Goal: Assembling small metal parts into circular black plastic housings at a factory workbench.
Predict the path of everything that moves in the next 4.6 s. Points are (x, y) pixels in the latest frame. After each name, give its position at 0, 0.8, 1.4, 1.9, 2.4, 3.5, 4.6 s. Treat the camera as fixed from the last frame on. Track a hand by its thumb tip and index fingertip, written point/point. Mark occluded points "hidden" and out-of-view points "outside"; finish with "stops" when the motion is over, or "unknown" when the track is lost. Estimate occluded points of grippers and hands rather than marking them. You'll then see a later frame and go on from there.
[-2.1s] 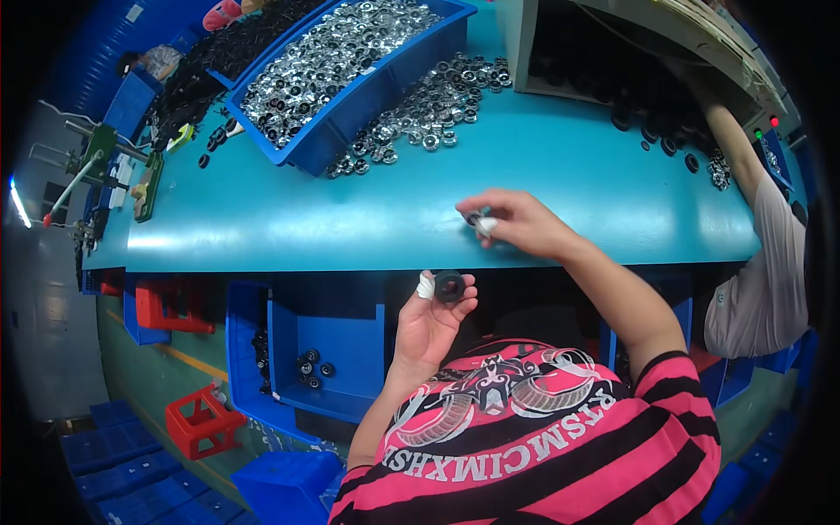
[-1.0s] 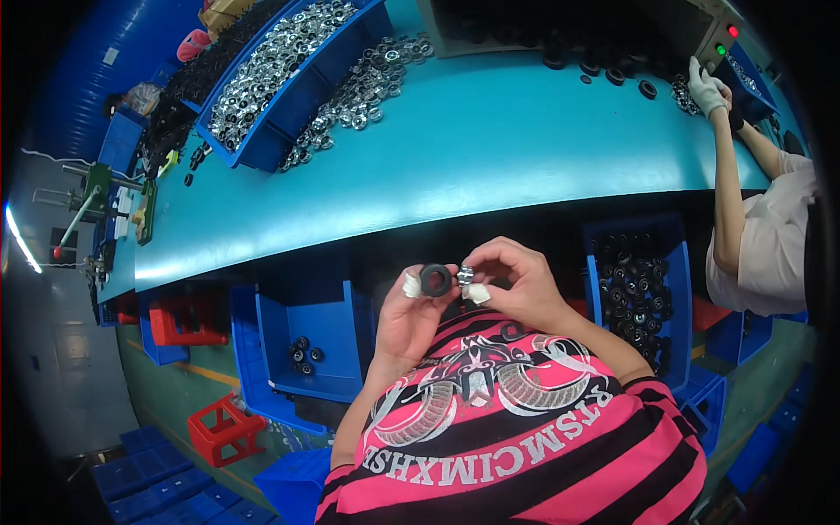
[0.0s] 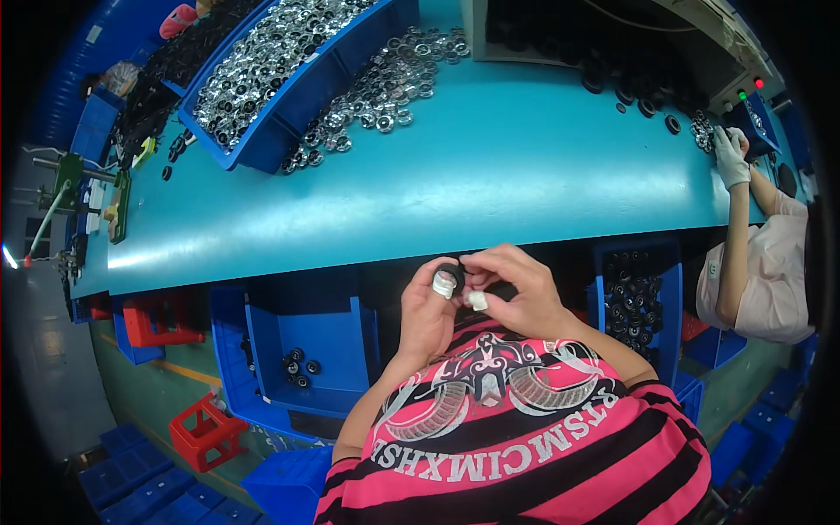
black ring-shaped tire: (450, 277) (459, 275) (428, 280) hidden hidden hidden hidden
chrome wheel hub: (458, 280) (458, 276) (429, 283) hidden hidden hidden hidden
left hand: (444, 277)/(453, 262) (456, 282)/(461, 253) (415, 296)/(418, 265) (341, 345)/(329, 325) (372, 215)/(376, 202) (372, 220)/(373, 210) (376, 215)/(381, 204)
right hand: (476, 294)/(465, 260) (479, 283)/(470, 268) (498, 241)/(489, 224) (500, 57)/(503, 35) (506, 29)/(506, 14) outside (541, 106)/(530, 92)

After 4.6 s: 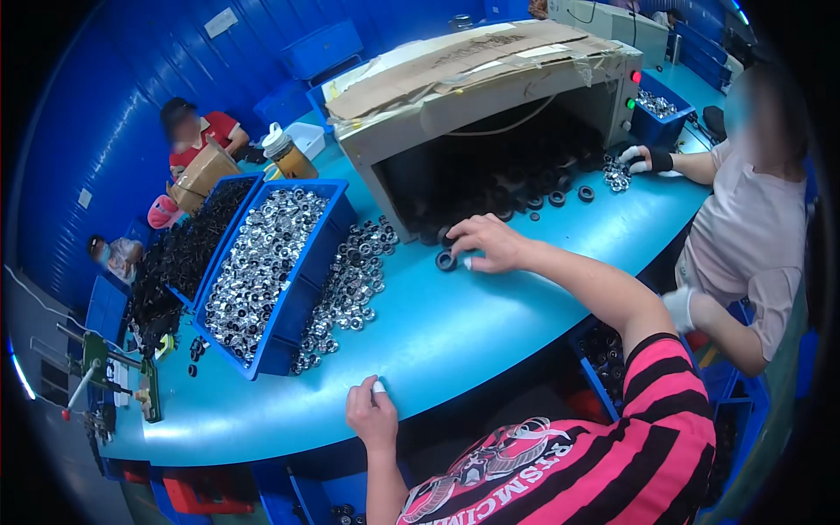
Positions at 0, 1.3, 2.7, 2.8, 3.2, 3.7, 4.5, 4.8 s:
black ring-shaped tire: (446, 260) (446, 260) (406, 430) (404, 431) (414, 427) (413, 428) (430, 418) (430, 418)
chrome wheel hub: hidden hidden (362, 324) (365, 326) (366, 334) (401, 363) (452, 408) (449, 410)
left hand: (374, 391)/(375, 382) (374, 390)/(374, 381) (375, 435)/(393, 411) (375, 439)/(392, 414) (429, 437)/(397, 416) (431, 439)/(392, 414) (442, 437)/(417, 406) (441, 437)/(418, 406)
right hand: (468, 258)/(456, 251) (466, 211)/(465, 201) (376, 337)/(368, 330) (379, 337)/(371, 329) (374, 342)/(361, 331) (408, 372)/(396, 360) (459, 407)/(445, 400) (458, 413)/(445, 399)

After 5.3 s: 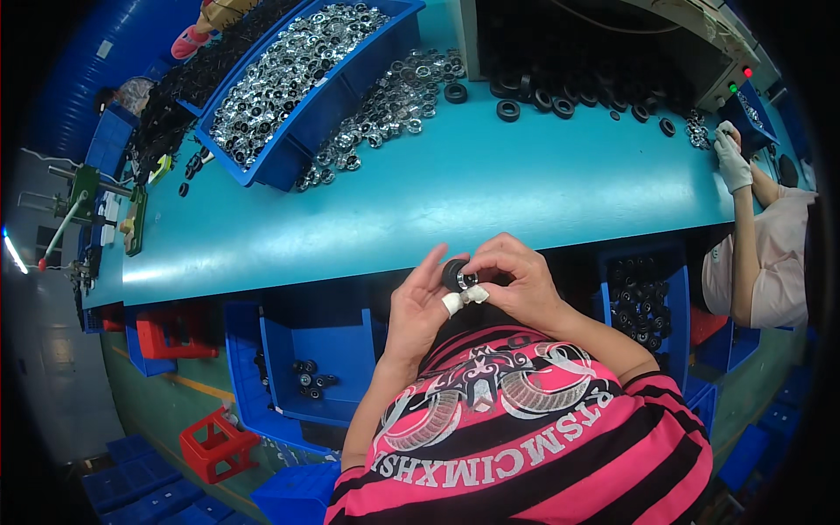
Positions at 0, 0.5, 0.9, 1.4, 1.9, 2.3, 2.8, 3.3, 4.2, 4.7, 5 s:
chrome wheel hub: (466, 278) (457, 281) (448, 285) (452, 285) (458, 280) (472, 279) (471, 281) (472, 280) (466, 283) (458, 287) (453, 285)
left hand: (459, 297)/(449, 251) (454, 281)/(451, 256) (448, 283)/(450, 262) (451, 282)/(453, 261) (456, 285)/(456, 257) (468, 298)/(462, 253) (466, 299)/(462, 262) (475, 298)/(465, 260) (482, 300)/(458, 268) (465, 294)/(449, 272) (463, 296)/(447, 271)
right hand: (474, 291)/(467, 271) (470, 296)/(466, 268) (470, 293)/(459, 273) (470, 294)/(458, 272) (474, 291)/(465, 270) (474, 285)/(466, 272) (471, 285)/(466, 271) (476, 282)/(464, 271) (479, 278)/(467, 251) (468, 296)/(458, 263) (470, 293)/(455, 262)

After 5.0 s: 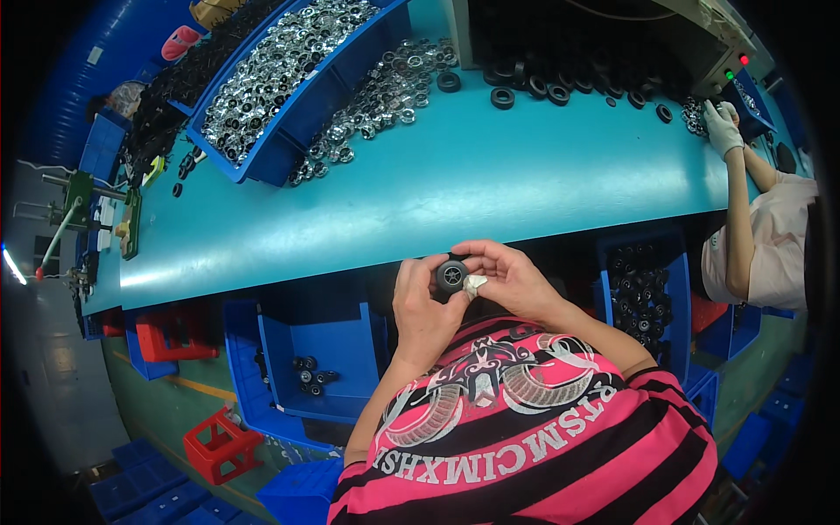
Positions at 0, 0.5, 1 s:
black ring-shaped tire: (451, 276) (347, 320) hidden
chrome wheel hub: (451, 276) (347, 320) hidden
left hand: (461, 286)/(444, 262) (358, 331)/(336, 311) (391, 305)/(384, 283)
right hand: (469, 284)/(453, 252) (488, 200)/(477, 183) (442, 102)/(446, 85)

